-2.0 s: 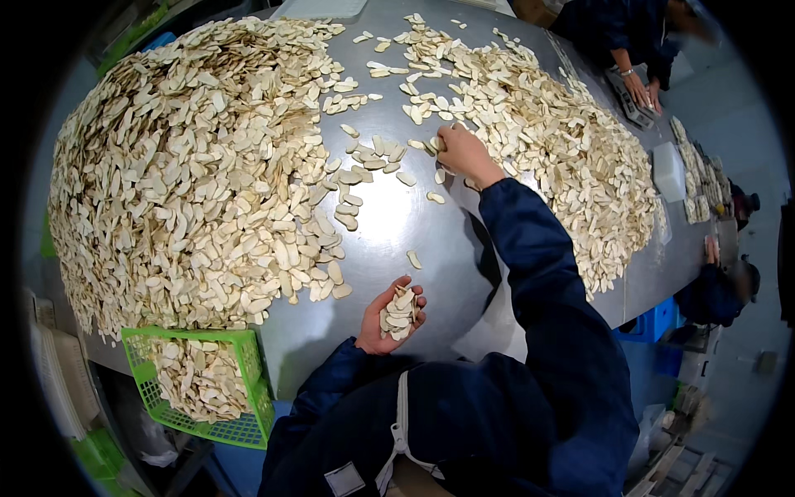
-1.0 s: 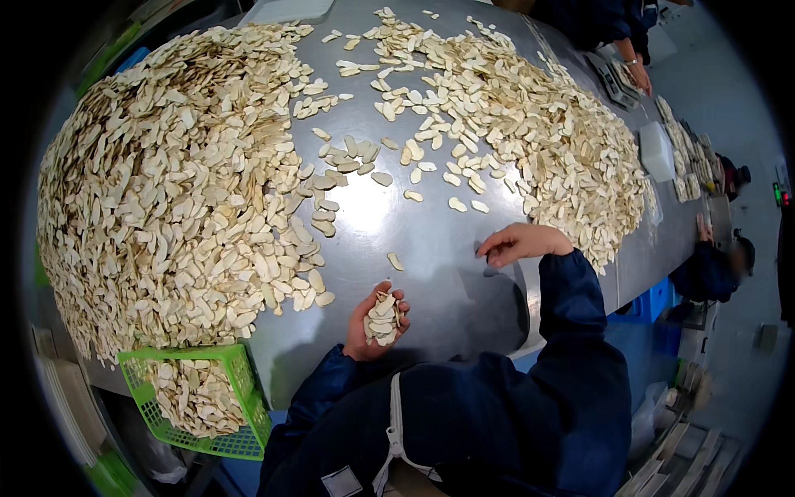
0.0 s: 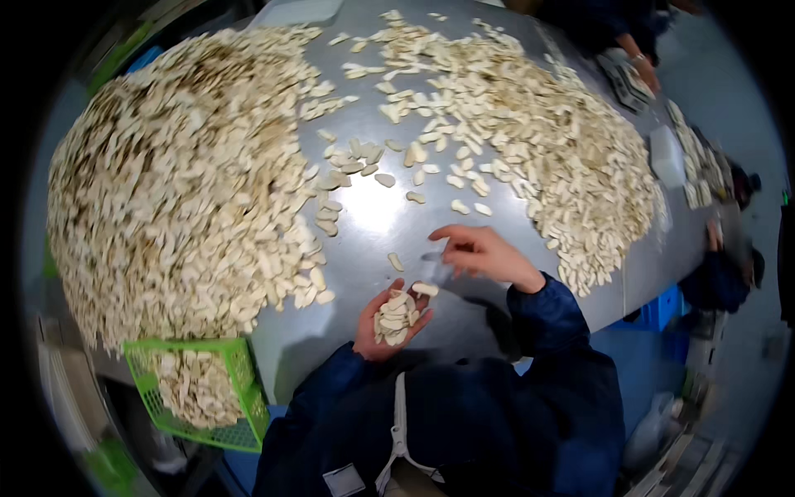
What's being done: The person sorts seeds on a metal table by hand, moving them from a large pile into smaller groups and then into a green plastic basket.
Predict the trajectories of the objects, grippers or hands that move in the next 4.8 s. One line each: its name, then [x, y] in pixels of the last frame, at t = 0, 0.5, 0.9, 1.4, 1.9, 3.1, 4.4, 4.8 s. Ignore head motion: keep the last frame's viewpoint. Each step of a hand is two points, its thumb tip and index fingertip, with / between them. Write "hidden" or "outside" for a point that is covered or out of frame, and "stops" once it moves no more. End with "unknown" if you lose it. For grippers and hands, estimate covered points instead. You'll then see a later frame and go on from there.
handful of pale seed slices: [395, 318] [297, 368] [172, 414] hidden hidden hidden hidden hidden
left hand: [389, 291]/[398, 281] [272, 348]/[271, 332] [149, 423]/[147, 397] [261, 394]/[256, 368] [315, 317]/[303, 300] [359, 262]/[360, 247] [464, 223]/[455, 209] [434, 173]/[437, 157]
right hand: [449, 256]/[434, 241] [397, 202]/[390, 193] [288, 282]/[259, 263] [425, 232]/[417, 208] [383, 254]/[381, 243] [448, 229]/[450, 199] [467, 235]/[443, 243] [461, 248]/[443, 225]

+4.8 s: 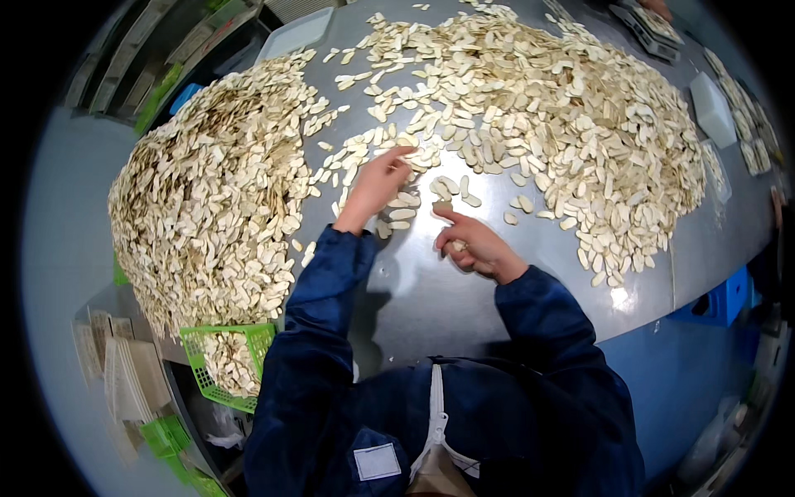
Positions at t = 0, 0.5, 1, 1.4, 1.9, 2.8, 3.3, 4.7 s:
handful of pale seed slices: hidden hidden hidden hidden hidden hidden [393, 277] [352, 299]
left hand: [408, 168]/[412, 151] [378, 193]/[381, 178] [346, 198]/[347, 186] [390, 227]/[387, 219] [385, 192]/[391, 178] [381, 175]/[375, 163] [393, 253]/[397, 254] [357, 279]/[363, 292]
right hand: [446, 237]/[432, 216] [543, 180]/[549, 178] [455, 239]/[441, 229] [468, 207]/[457, 194] [499, 201]/[498, 182] [435, 289]/[426, 289] [456, 230]/[457, 225] [368, 179]/[375, 175]

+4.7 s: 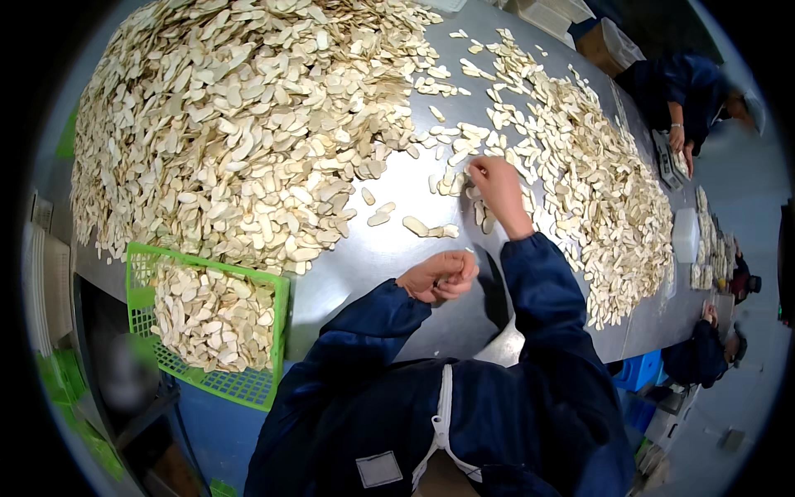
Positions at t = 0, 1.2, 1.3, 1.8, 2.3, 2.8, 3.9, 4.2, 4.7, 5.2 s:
handful of pale seed slices: [442, 281] [422, 231] [421, 232] [417, 248] [418, 249] [423, 247] [430, 247] [431, 248] [426, 255] [427, 255]
left hand: [464, 263]/[457, 277] [413, 202]/[428, 183] [412, 204]/[426, 183] [411, 214]/[417, 217] [414, 216]/[414, 215] [413, 219]/[422, 207] [423, 220]/[443, 204] [423, 220]/[443, 203] [428, 224]/[437, 223] [429, 227]/[439, 225]
right hand: [471, 169]/[474, 167] [442, 158]/[448, 152] [440, 165]/[448, 159] [467, 205]/[463, 193] [448, 140]/[453, 143] [510, 160]/[509, 156] [507, 135]/[511, 135] [499, 143]/[504, 141] [485, 224]/[483, 221] [537, 198]/[540, 192]

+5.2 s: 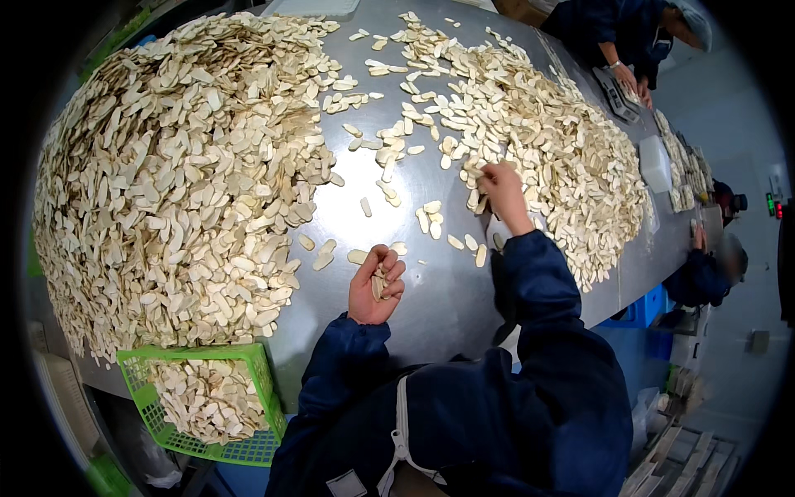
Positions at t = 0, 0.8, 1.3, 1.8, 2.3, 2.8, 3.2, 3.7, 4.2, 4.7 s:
handful of pale seed slices: [379, 282] [378, 280] [293, 284] [305, 286] [317, 283] [322, 281] stops
left hand: [372, 252]/[381, 249] [369, 253]/[378, 244] [268, 264]/[258, 262] [275, 263]/[271, 260] [288, 256]/[287, 255] [303, 250]/[303, 251] [304, 248]/[306, 246] [296, 251]/[297, 247] [300, 249]/[300, 246] [303, 246]/[301, 244]
right hand: [481, 180]/[483, 172] [512, 188]/[512, 187] [525, 203]/[525, 187] [344, 267]/[333, 250] [519, 158]/[521, 148] [434, 116]/[434, 111] [286, 115]/[285, 97] [419, 183]/[398, 162] [454, 197]/[448, 179] [416, 196]/[414, 179]

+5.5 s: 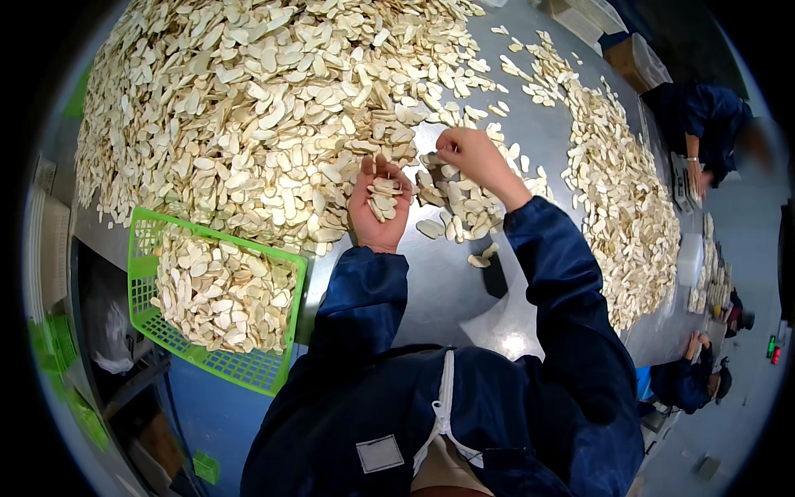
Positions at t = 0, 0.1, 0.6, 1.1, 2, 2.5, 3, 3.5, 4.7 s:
right hand: [440, 154]/[441, 150] [441, 159]/[442, 156] [444, 183]/[445, 175] [544, 209]/[542, 190] [452, 236]/[462, 229] [488, 242]/[493, 237] [496, 230]/[494, 236] [443, 194]/[455, 195] [443, 203]/[446, 198]

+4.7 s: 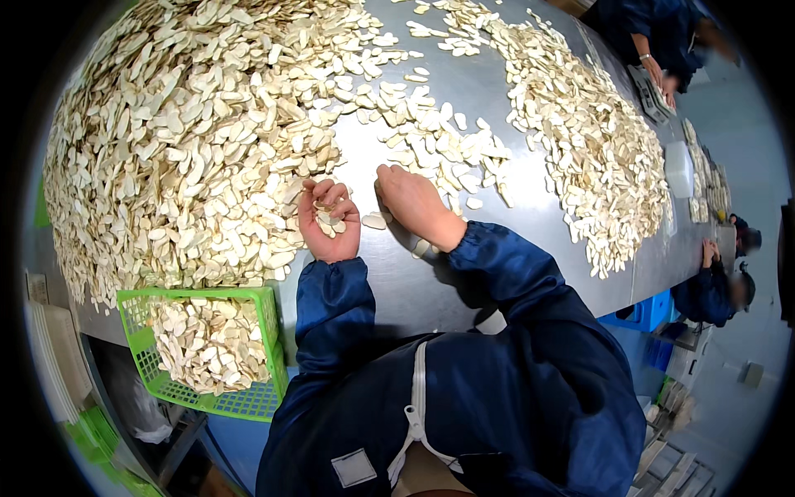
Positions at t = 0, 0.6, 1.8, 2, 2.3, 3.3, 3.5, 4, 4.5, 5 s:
handful of pale seed slices: [329, 220] [330, 220] [384, 230] [358, 223] [374, 226] [392, 228] [387, 226] [392, 228] [383, 227] [365, 224]
left hand: [305, 195]/[302, 183] [304, 194]/[303, 184] [370, 202]/[378, 197] [341, 195]/[346, 190] [358, 196]/[369, 181] [378, 200]/[396, 178] [373, 198]/[391, 174] [377, 200]/[395, 177] [367, 199]/[381, 176] [345, 198]/[347, 183]
right hand: [388, 190]/[389, 184] [386, 200]/[389, 192] [423, 192]/[422, 179] [448, 195]/[448, 187] [484, 185]/[486, 166] [451, 195]/[456, 190] [460, 184]/[462, 179] [444, 178]/[449, 169] [476, 191]/[478, 197] [452, 169]/[456, 170]

